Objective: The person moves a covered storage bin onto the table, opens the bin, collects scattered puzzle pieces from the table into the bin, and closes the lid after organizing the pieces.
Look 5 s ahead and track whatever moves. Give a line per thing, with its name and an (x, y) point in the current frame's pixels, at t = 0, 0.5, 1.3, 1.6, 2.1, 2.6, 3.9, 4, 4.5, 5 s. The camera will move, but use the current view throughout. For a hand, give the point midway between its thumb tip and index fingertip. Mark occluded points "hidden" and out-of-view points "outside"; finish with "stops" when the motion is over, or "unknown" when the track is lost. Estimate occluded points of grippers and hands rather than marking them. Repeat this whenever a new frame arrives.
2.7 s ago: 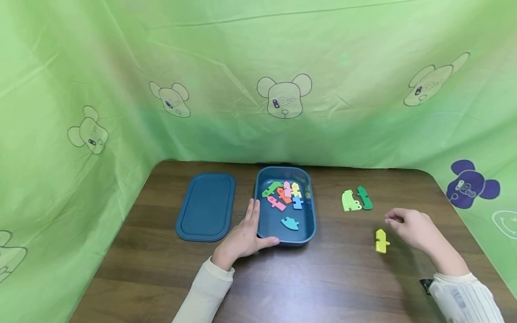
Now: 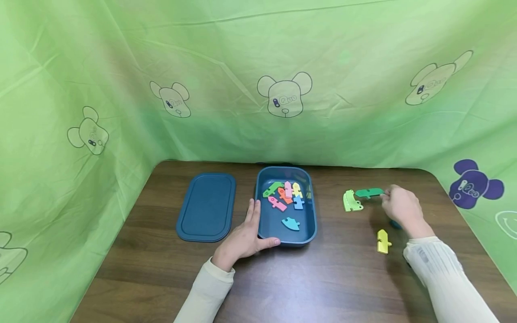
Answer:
dark green puzzle piece: (369, 192) (344, 187) (304, 195) (291, 199) (278, 203) (267, 213) stops
right hand: (398, 195) (370, 186) (327, 186) (313, 189) (298, 192) (286, 202) (296, 190) (306, 187) (374, 192) (419, 214)

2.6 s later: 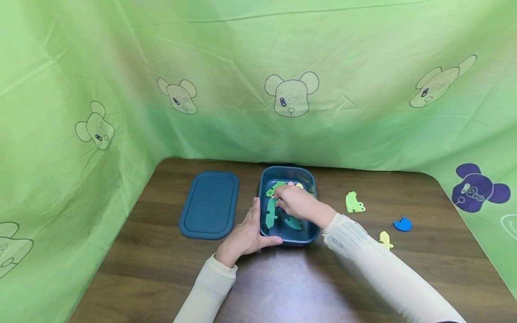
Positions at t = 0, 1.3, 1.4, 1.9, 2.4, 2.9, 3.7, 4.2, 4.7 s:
blue puzzle piece: (403, 224) (403, 224) (403, 224) (403, 224) (403, 224) (406, 225) (405, 222) (396, 218) (383, 208)
right hand: (290, 201) (300, 189) (310, 187) (377, 193) (422, 217) (426, 223) (424, 230) (416, 223) (404, 215)

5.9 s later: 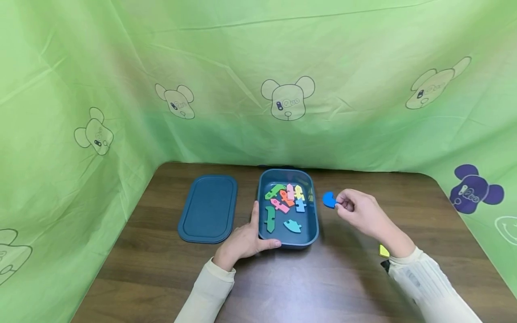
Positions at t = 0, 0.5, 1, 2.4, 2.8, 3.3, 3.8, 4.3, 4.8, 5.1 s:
blue puzzle piece: (330, 199) (312, 201) (302, 204) (295, 213) stops
yellow puzzle piece: (384, 250) (384, 250) (384, 250) (384, 250) (384, 250) (384, 250) (381, 243) (377, 241) (366, 236) (358, 232)
right hand: (352, 207) (334, 207) (324, 209) (326, 203) (368, 205) (405, 242) (400, 249) (397, 246) (386, 240) (378, 236)

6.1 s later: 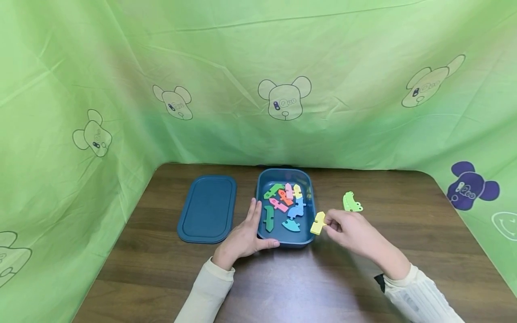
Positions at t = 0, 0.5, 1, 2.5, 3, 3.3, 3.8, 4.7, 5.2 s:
yellow puzzle piece: (318, 223) (301, 231) (303, 235) (286, 236) stops
light green puzzle piece: (351, 203) (351, 203) (351, 203) (351, 203) (351, 203) (351, 203) (349, 204) (346, 204) (338, 201)
right hand: (340, 228) (323, 235) (325, 239) (326, 233) (356, 207) (373, 205) (372, 208) (365, 209) (359, 207)

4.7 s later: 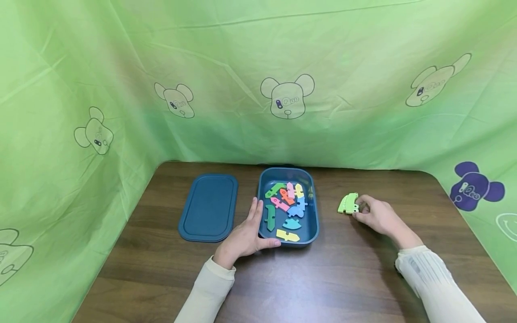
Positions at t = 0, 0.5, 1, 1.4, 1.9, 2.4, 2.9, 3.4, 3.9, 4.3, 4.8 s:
light green puzzle piece: (349, 204) (341, 201) (334, 197) (325, 197) (318, 199) (318, 197) (313, 198) (304, 197) (293, 193) (285, 195) (286, 202)
right hand: (368, 209) (361, 207) (354, 203) (345, 203) (340, 205) (338, 204) (333, 203) (325, 202) (312, 198) (303, 198) (306, 194)

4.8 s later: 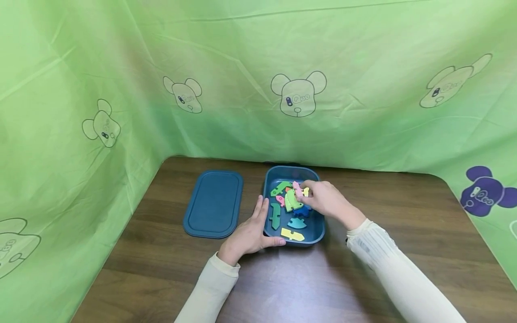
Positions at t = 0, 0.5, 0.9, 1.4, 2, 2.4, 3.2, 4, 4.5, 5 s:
dark blue bin lid: (214, 204) (214, 204) (214, 204) (214, 204) (214, 204) (215, 204) (209, 197) (208, 194) (219, 190) (244, 189)
left hand: (290, 218) (290, 218) (289, 219) (254, 218) (209, 223) (212, 222) (205, 224) (203, 226) (212, 222) (237, 221)
right hand: (312, 194) (325, 194) (325, 200) (290, 220) (235, 237) (233, 226) (236, 213) (232, 214) (243, 213) (269, 214)

